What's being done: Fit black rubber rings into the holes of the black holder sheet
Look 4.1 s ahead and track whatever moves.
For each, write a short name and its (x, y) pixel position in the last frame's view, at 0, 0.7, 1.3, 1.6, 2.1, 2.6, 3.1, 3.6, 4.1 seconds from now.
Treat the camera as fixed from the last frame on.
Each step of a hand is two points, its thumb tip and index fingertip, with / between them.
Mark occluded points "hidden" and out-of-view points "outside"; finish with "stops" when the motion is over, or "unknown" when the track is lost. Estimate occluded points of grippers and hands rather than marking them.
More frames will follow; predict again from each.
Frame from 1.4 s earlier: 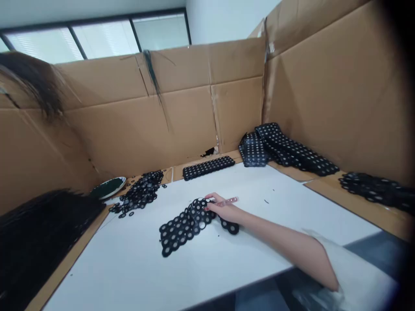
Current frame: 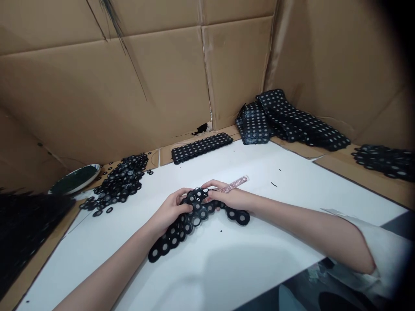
black perforated rubber ring sheet: (195, 210) (194, 211) (194, 208) (194, 208) (194, 207) (194, 212) (197, 222) (197, 218) (199, 223)
pink patterned tweezers: (234, 185) (230, 195) (233, 193) (232, 190) (231, 199) (233, 194) (229, 189) (235, 191) (230, 207)
left hand: (194, 207)/(200, 190) (196, 205)/(193, 192) (193, 202)/(195, 193) (193, 201)/(195, 194) (197, 213)/(193, 195) (201, 220)/(200, 206) (196, 206)/(198, 213) (198, 203)/(199, 210) (201, 207)/(202, 210)
right hand: (207, 192)/(201, 191) (205, 198)/(201, 184) (207, 202)/(201, 190) (207, 202)/(201, 190) (207, 200)/(202, 188) (207, 204)/(202, 191) (206, 190)/(210, 198) (206, 193)/(211, 199) (204, 198)/(204, 195)

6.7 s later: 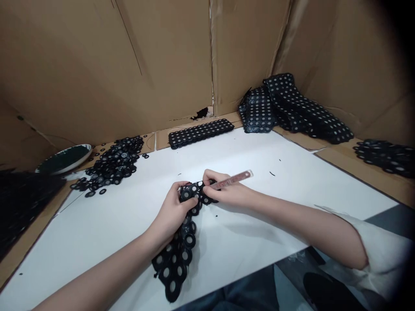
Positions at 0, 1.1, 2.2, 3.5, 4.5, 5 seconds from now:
pink patterned tweezers: (230, 181) (236, 177) (233, 170) (238, 181) (243, 185) (238, 194)
left hand: (198, 196)/(192, 184) (202, 202)/(194, 182) (197, 197)/(202, 194) (194, 195)/(192, 196) (198, 195)/(196, 198) (198, 195)/(194, 202)
right hand: (207, 190)/(210, 190) (210, 195)/(209, 186) (210, 191)/(211, 179) (207, 189)/(214, 193) (211, 190)/(212, 187) (208, 191)/(208, 184)

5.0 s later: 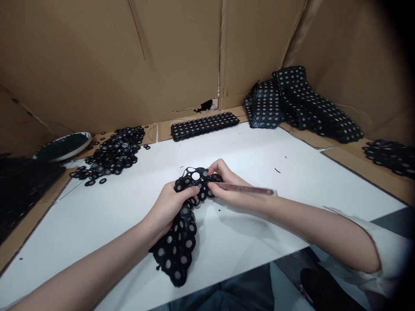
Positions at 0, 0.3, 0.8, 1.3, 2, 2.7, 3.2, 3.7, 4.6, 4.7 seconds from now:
black perforated rubber ring sheet: (191, 195) (192, 196) (193, 191) (193, 192) (193, 191) (195, 190) (189, 188) (179, 188) (194, 189) (195, 189)
pink patterned tweezers: (244, 189) (239, 194) (245, 169) (243, 172) (244, 176) (237, 191) (243, 183) (243, 176) (245, 174) (247, 171)
left hand: (201, 188)/(197, 196) (202, 189)/(198, 198) (201, 185)/(201, 184) (201, 185)/(201, 183) (201, 194)/(201, 179) (202, 196)/(201, 181) (186, 185)/(183, 182) (161, 196)/(164, 184) (205, 170)/(202, 174) (206, 170)/(203, 173)
right hand: (212, 185)/(212, 178) (209, 183)/(211, 175) (211, 180)/(213, 170) (212, 189)/(210, 172) (213, 187)/(210, 167) (213, 187)/(206, 166) (214, 184)/(214, 173) (214, 181)/(223, 181) (215, 167)/(220, 172) (215, 167)/(221, 172)

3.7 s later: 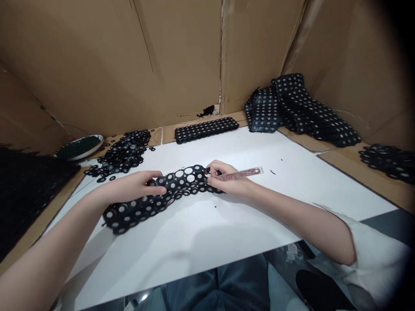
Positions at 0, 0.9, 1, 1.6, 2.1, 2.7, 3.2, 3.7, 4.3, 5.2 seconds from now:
black perforated rubber ring sheet: (180, 185) (193, 186) (193, 186) (192, 186) (194, 186) (197, 186) (200, 183) (200, 183) (198, 185) (196, 184)
pink patterned tweezers: (237, 175) (239, 173) (241, 171) (238, 175) (239, 169) (239, 169) (233, 179) (242, 163) (242, 165) (242, 170)
left hand: (164, 191)/(166, 181) (203, 169)/(201, 173) (204, 169)/(201, 172) (203, 169)/(203, 171) (201, 169)/(201, 170) (205, 176)/(199, 165) (203, 175)/(198, 168) (202, 175)/(199, 166) (203, 174)/(202, 172) (208, 181)/(206, 181)
right hand: (211, 179)/(219, 179) (212, 166)/(217, 171) (212, 166)/(217, 171) (212, 168)/(216, 172) (211, 166)/(216, 171) (212, 170)/(218, 174) (212, 170)/(214, 175) (213, 175)/(222, 177) (216, 180)/(221, 180) (213, 174)/(220, 176)

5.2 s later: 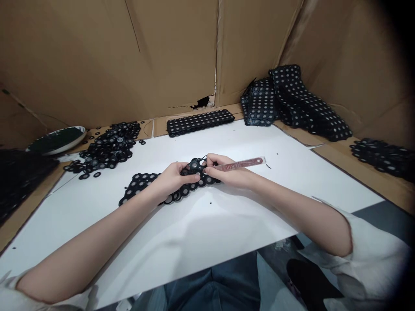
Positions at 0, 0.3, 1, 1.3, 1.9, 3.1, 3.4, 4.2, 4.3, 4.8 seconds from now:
black perforated rubber ring sheet: (189, 181) (190, 177) (189, 173) (189, 170) (188, 168) (187, 166) (188, 168) (184, 165) (183, 166) (187, 167)
pink patterned tweezers: (239, 165) (232, 181) (240, 159) (242, 158) (236, 163) (238, 161) (236, 166) (238, 159) (238, 161) (233, 166)
left hand: (203, 177)/(200, 176) (204, 174)/(204, 175) (202, 179)/(201, 170) (200, 174)/(197, 166) (201, 175)/(198, 164) (201, 171)/(198, 168) (202, 173)/(199, 174) (200, 172)/(194, 174) (199, 172)/(193, 173) (203, 174)/(202, 175)

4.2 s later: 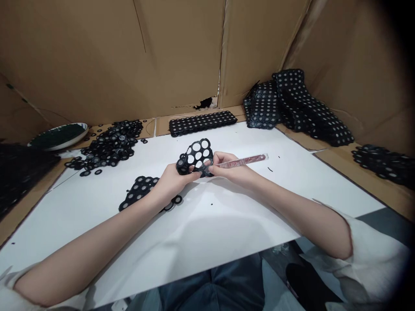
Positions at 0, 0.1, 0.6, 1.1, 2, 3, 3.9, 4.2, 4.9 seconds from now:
black perforated rubber ring sheet: (186, 166) (186, 166) (189, 168) (186, 167) (183, 171) (162, 155) (100, 135) (106, 130) (143, 165)
pink patterned tweezers: (241, 162) (241, 164) (235, 168) (248, 153) (238, 173) (233, 164) (219, 151) (207, 138) (207, 138)
left hand: (202, 173)/(196, 175) (201, 173)/(195, 174) (205, 175)/(204, 176) (199, 174)/(197, 173) (201, 172)/(200, 169) (181, 154)/(177, 149) (114, 132)/(128, 114) (123, 124)/(106, 105) (139, 136)/(138, 151)
right hand: (210, 168)/(220, 168) (210, 169)/(220, 169) (210, 167)/(216, 169) (215, 162)/(226, 164) (208, 170)/(216, 172) (231, 155)/(226, 155) (122, 112)/(139, 146) (126, 101)/(135, 129) (129, 120)/(144, 141)

